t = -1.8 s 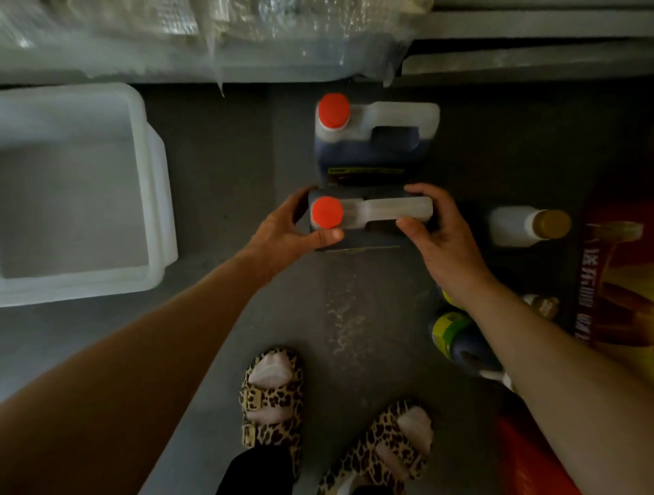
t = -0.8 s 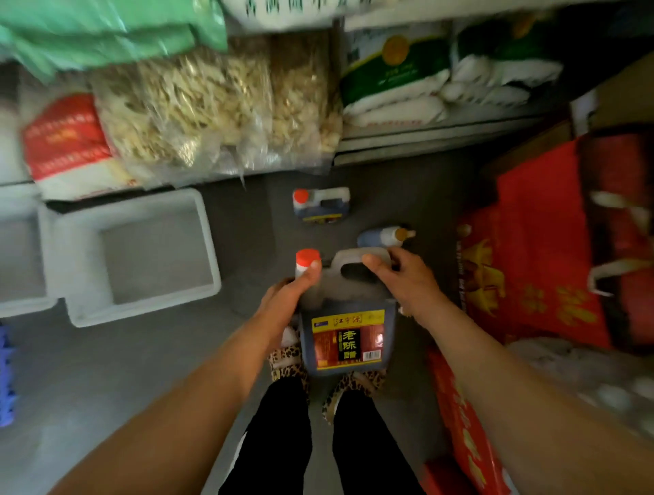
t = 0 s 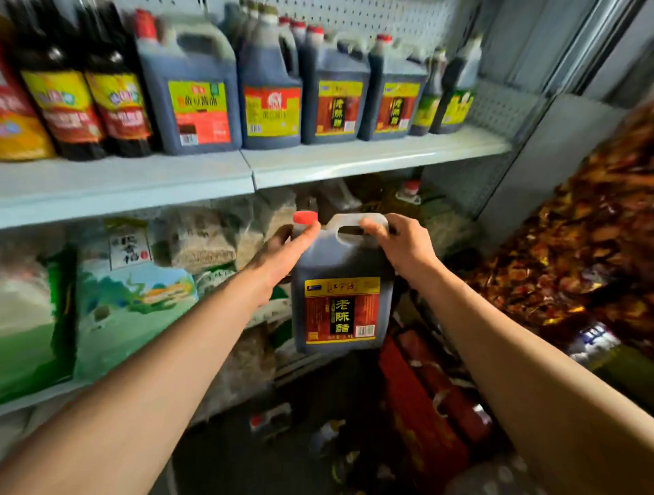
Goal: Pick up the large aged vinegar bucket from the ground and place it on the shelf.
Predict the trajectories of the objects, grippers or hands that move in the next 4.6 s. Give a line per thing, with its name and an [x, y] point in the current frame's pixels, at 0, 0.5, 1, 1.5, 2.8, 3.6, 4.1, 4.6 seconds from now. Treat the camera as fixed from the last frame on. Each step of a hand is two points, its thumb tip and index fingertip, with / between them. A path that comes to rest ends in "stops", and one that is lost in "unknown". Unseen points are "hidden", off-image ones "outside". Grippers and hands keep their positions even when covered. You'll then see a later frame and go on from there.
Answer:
large red-capped aged vinegar jug: [342, 286] [403, 131] [404, 112] [404, 111] [391, 97] [393, 82] stops
large red-capped aged vinegar jug: [393, 94] [393, 94] [393, 94] [393, 94] [380, 44] [369, 46] stops
left hand: [327, 229]/[318, 232] [421, 106]/[381, 77] [417, 93]/[388, 63] [414, 105]/[406, 32] [392, 97]/[374, 39] [270, 252]/[263, 226] [261, 340]/[251, 322] [259, 415]/[245, 410]
right hand: [364, 215]/[375, 235] [433, 56]/[443, 79] [438, 59]/[438, 61] [427, 114]/[442, 53] [413, 106]/[430, 69] [317, 251]/[321, 217] [297, 328]/[298, 301] [290, 394]/[295, 380]

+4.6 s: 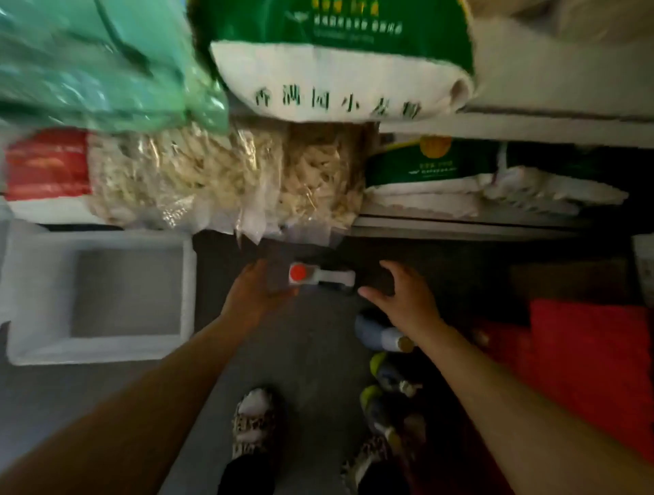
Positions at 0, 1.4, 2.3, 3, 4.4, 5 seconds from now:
large red-capped aged vinegar jug: [322, 279] [316, 336] hidden hidden hidden hidden
left hand: [296, 290]/[279, 265] [303, 316]/[296, 307] unknown
right hand: [359, 288]/[378, 262] [337, 308]/[342, 302] unknown

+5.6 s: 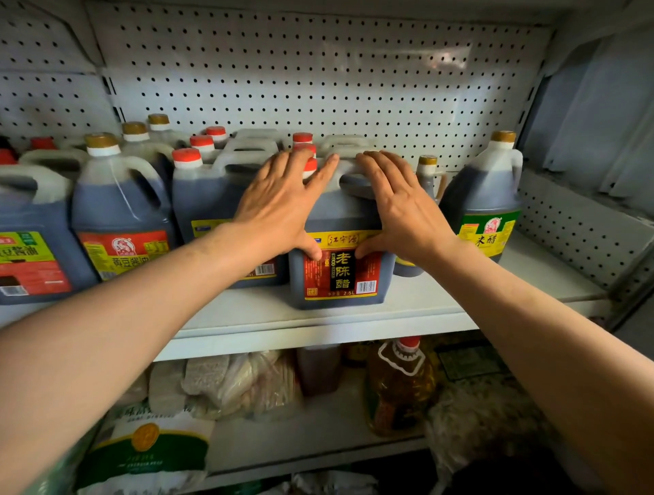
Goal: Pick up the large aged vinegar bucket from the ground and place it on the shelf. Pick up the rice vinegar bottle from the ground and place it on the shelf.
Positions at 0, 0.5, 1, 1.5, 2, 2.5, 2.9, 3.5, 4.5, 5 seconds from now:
large red-capped aged vinegar jug: [345, 155] [338, 145] [337, 145] [339, 146] [339, 146] hidden hidden hidden hidden hidden
large red-capped aged vinegar jug: [342, 237] [337, 222] [336, 222] [343, 219] [357, 235] [357, 235] hidden hidden hidden hidden
left hand: [319, 258]/[329, 153] [317, 237]/[325, 143] [317, 235]/[325, 142] [319, 234]/[315, 143] [258, 381]/[257, 337] outside outside outside outside outside
right hand: [356, 258]/[369, 159] [348, 239]/[359, 150] [348, 236]/[358, 148] [342, 235]/[374, 152] [295, 399]/[348, 351] outside outside outside outside outside

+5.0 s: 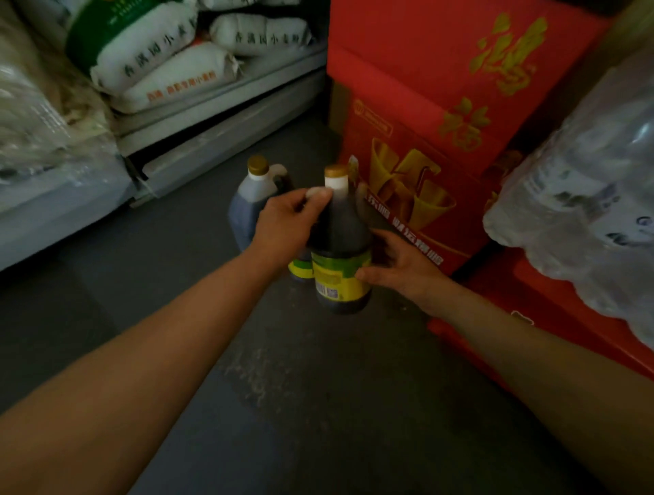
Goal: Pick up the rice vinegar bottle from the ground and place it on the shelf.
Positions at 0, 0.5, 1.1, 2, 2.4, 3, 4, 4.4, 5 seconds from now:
small spouted rice vinegar bottle: [340, 250] [341, 214] [359, 181] [366, 184] [391, 198] [383, 211] [386, 217] [388, 203] [377, 202]
small spouted rice vinegar bottle: [301, 267] [301, 267] [301, 267] [301, 267] [301, 267] [310, 244] [314, 258] [315, 232] [308, 222]
left hand: [327, 187]/[333, 199] [313, 141]/[325, 155] [343, 167]/[351, 182] [322, 172]/[337, 181] [296, 240]/[288, 245] [324, 243]/[289, 232] [314, 234]/[316, 235] [299, 189]/[323, 214] [314, 209]/[320, 213]
right hand: [353, 277]/[358, 237] [339, 245]/[350, 209] [386, 182]/[366, 179] [358, 210]/[369, 189] [387, 216]/[383, 210] [378, 223]/[380, 221] [384, 227]/[383, 223] [388, 218]/[377, 212] [382, 216]/[359, 205]

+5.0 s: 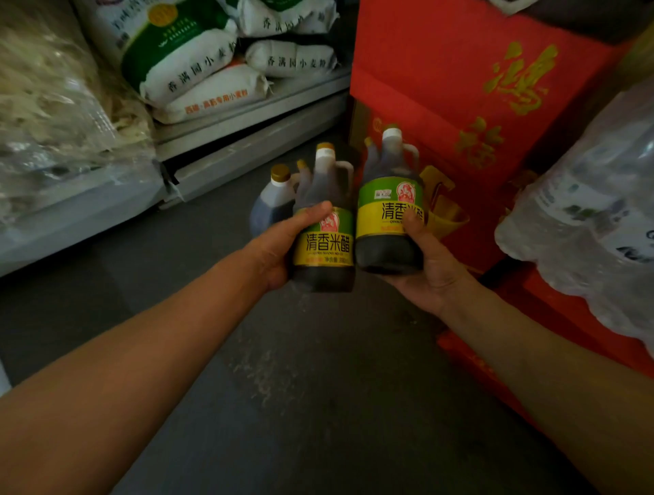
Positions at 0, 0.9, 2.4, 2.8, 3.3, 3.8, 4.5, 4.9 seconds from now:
small spouted rice vinegar bottle: [390, 209] [356, 171] hidden hidden hidden hidden hidden hidden
small spouted rice vinegar bottle: [324, 227] [307, 168] hidden hidden hidden hidden hidden hidden
left hand: [330, 212]/[336, 218] [309, 163]/[315, 177] unknown
right hand: [394, 220]/[374, 213] [366, 200]/[366, 202] unknown

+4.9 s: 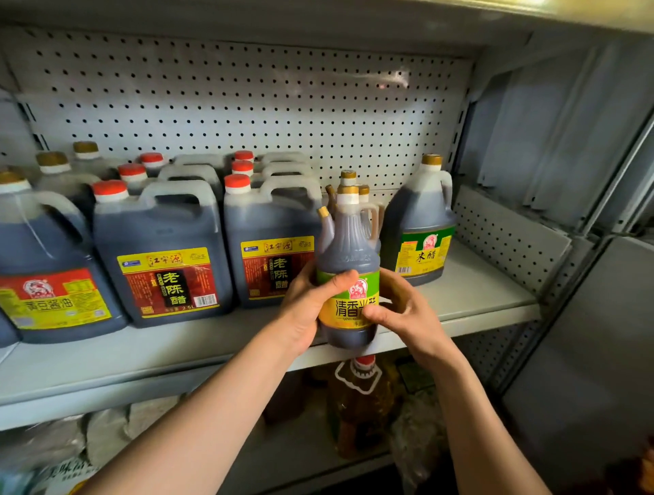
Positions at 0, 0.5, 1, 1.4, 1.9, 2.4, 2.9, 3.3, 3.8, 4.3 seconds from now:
small spouted rice vinegar bottle: [368, 216] [368, 216] [368, 216] [368, 216] [368, 216] [373, 189] [360, 190] [352, 191] [344, 192] hidden
small spouted rice vinegar bottle: [348, 276] [359, 282] [363, 271] [368, 267] [368, 268] [367, 268] [359, 259] [356, 252] [351, 243] [350, 241]
left hand: [363, 282]/[345, 254] [383, 297]/[346, 258] [385, 285]/[346, 250] [387, 278]/[347, 249] [356, 209]/[336, 193] [370, 190]/[364, 178] [370, 201]/[371, 186] [358, 202]/[368, 185] [353, 197]/[363, 179] [359, 175]/[359, 172]
right hand: [361, 308]/[366, 274] [368, 320]/[373, 275] [370, 307]/[375, 269] [378, 301]/[379, 263] [375, 301]/[379, 262] [369, 302]/[373, 268] [360, 288]/[367, 263] [356, 287]/[370, 261] [346, 270]/[365, 254] [348, 259]/[363, 242]

